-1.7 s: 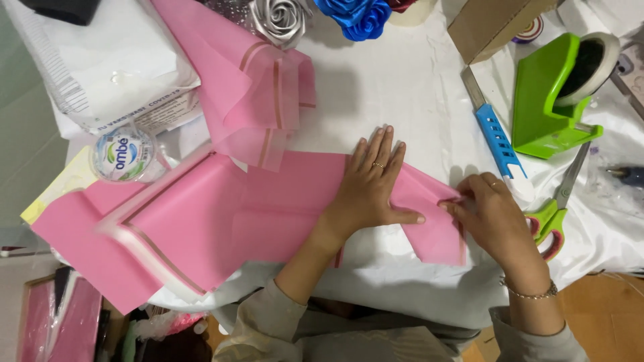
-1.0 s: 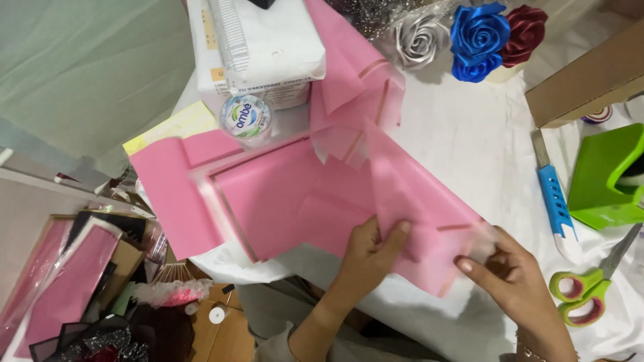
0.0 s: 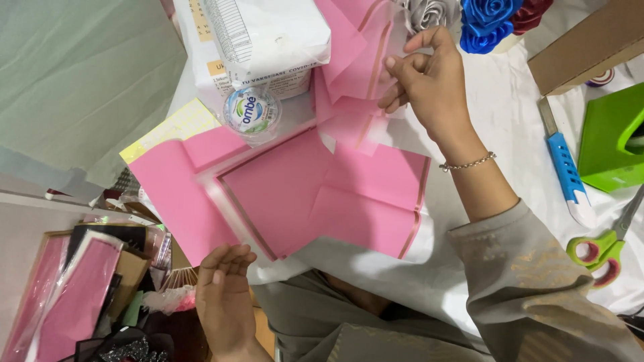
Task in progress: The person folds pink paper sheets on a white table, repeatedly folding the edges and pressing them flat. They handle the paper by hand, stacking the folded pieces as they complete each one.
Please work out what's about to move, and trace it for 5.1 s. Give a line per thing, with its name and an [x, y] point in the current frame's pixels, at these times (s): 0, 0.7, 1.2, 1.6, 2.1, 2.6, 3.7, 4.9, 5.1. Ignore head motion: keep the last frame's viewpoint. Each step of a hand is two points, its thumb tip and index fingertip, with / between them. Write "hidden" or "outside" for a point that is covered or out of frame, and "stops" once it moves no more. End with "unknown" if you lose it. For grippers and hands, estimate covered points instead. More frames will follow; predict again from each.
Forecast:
pink wrapping paper sheet with gold stripe: [360, 55] [363, 70] stops
pink wrapping paper sheet with gold stripe: [377, 178] [378, 181] [399, 182] [457, 202] [462, 204] [466, 205] [466, 206] [455, 200] [454, 198]
left hand: [218, 274]/[226, 249] [326, 239]/[331, 209] [363, 239]/[371, 212] [495, 246]/[494, 221] [501, 211]/[497, 177] [507, 212]/[498, 173] [504, 212]/[497, 173] [504, 219]/[500, 219] [507, 217]/[498, 218]
right hand: [389, 59]/[408, 53] [417, 180]/[424, 161] [442, 179]/[449, 179] [515, 203]/[508, 198] [524, 203]/[529, 195] [535, 204]/[538, 204] [545, 208]/[544, 204] [502, 232]/[509, 211] [491, 231]/[501, 207]

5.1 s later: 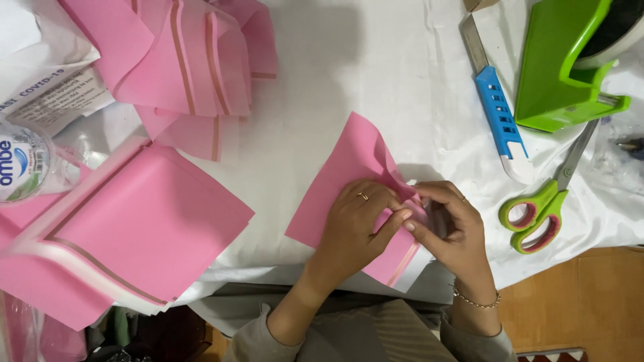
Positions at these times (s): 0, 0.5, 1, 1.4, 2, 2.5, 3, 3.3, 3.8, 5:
pink wrapping paper sheet with gold stripe: [354, 191] [365, 187] [363, 195] [366, 203] [367, 202] [369, 206] [371, 208] [372, 211] [384, 213] [381, 208]
left hand: [411, 212]/[403, 212] [410, 216]/[397, 217] [408, 214]/[402, 196] [410, 206]/[387, 156] [411, 200]/[380, 150] [400, 179]/[366, 131] [392, 172]/[364, 126] [368, 165]/[365, 128] [378, 193]/[365, 125] [385, 206]/[366, 124]
right hand: [403, 221]/[412, 191] [433, 198]/[462, 167] [410, 214]/[418, 166] [396, 219]/[384, 197] [394, 227]/[380, 210] [391, 227]/[380, 205] [393, 229]/[375, 208] [394, 231]/[372, 207] [402, 248]/[379, 223] [602, 71]/[594, 72]

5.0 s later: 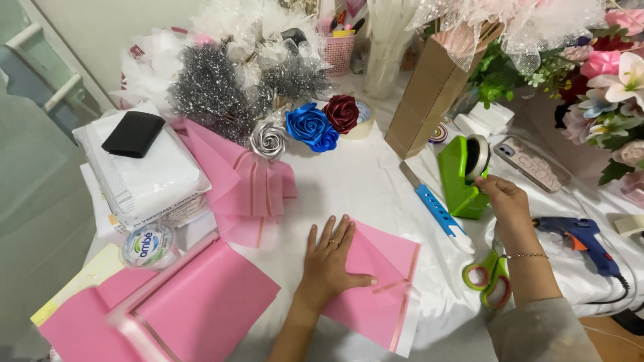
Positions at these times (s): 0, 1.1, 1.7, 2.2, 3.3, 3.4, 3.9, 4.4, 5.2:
piece of clear tape: hidden [488, 195] [490, 206] [479, 215] [355, 246] [356, 249] [366, 259] stops
left hand: [375, 283]/[351, 224] [374, 283]/[351, 224] [374, 284]/[351, 224] [382, 282]/[347, 226] [389, 271]/[349, 225] [386, 273]/[350, 225] [388, 280]/[347, 226] [345, 258]/[343, 232] [356, 248]/[340, 228]
right hand: [477, 180]/[477, 182] [480, 199]/[479, 209] [486, 209]/[487, 218] [482, 218]/[479, 214] [359, 250]/[361, 220] [360, 253]/[361, 224] [368, 258]/[366, 230] [371, 260]/[369, 234] [365, 259]/[367, 231]

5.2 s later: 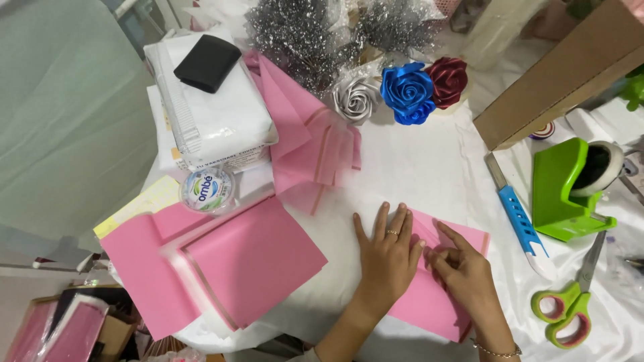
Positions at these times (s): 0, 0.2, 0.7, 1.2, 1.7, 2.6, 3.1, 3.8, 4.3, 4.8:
pink wrapping paper sheet with gold stripe: [433, 274] [434, 274] [433, 276] [433, 272] [432, 271] [449, 262] [476, 266] [441, 268] [423, 255] [426, 259]
left hand: [424, 239]/[410, 213] [424, 241]/[411, 213] [419, 241]/[412, 212] [420, 238]/[413, 209] [422, 239]/[418, 208] [408, 251]/[412, 214] unknown
right hand: [429, 252]/[436, 221] [427, 252]/[435, 220] [425, 251]/[434, 224] [430, 255]/[444, 230] [432, 259]/[445, 237] [491, 281]/[492, 276] [462, 292]/[462, 261] [389, 319]/[412, 265] [369, 310]/[394, 252] [405, 295]/[400, 258]

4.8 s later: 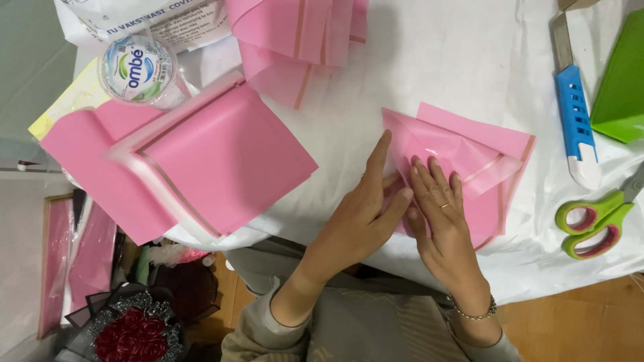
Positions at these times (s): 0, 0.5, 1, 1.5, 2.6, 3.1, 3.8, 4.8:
pink wrapping paper sheet with gold stripe: [448, 169] [444, 173] [443, 176] [442, 174] [443, 175] [451, 183] [462, 186] [461, 180]
left hand: [406, 193]/[389, 134] [421, 157]/[414, 120] [419, 149]/[410, 114] [402, 151]/[409, 109] [424, 140]/[420, 103] [435, 149]/[424, 108] [475, 205]/[453, 130] [472, 205]/[450, 126]
right hand: [414, 210]/[413, 167] [414, 205]/[406, 181] [447, 194]/[450, 217] [458, 186]/[463, 223] [471, 199]/[477, 224] [480, 207]/[493, 240] outside outside

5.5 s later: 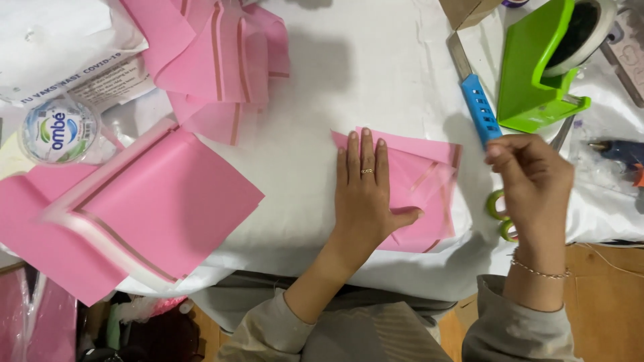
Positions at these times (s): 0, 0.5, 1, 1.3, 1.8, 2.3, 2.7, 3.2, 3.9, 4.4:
pink wrapping paper sheet with gold stripe: [401, 189] [404, 190] [404, 190] [403, 190] [404, 184] [406, 168] [367, 149] [218, 51] [204, 41] [221, 84]
piece of clear tape: [490, 147] [399, 180] [396, 176] [399, 180] hidden hidden hidden hidden hidden hidden
left hand: [421, 212]/[382, 142] [423, 208]/[384, 142] [425, 212]/[386, 143] [417, 207]/[368, 134] [399, 186]/[349, 125] [379, 228]/[370, 187] [335, 192]/[317, 216] [188, 84]/[190, 102] [196, 87]/[184, 73] [217, 131]/[215, 119]
right hand: [496, 148]/[493, 148] [404, 180]/[405, 149] [399, 176]/[408, 143] [398, 181]/[418, 139] [435, 191]/[453, 169] [453, 157]/[452, 155] [425, 167]/[412, 161] [405, 184]/[397, 172] [408, 187]/[400, 175] [412, 186]/[403, 174]

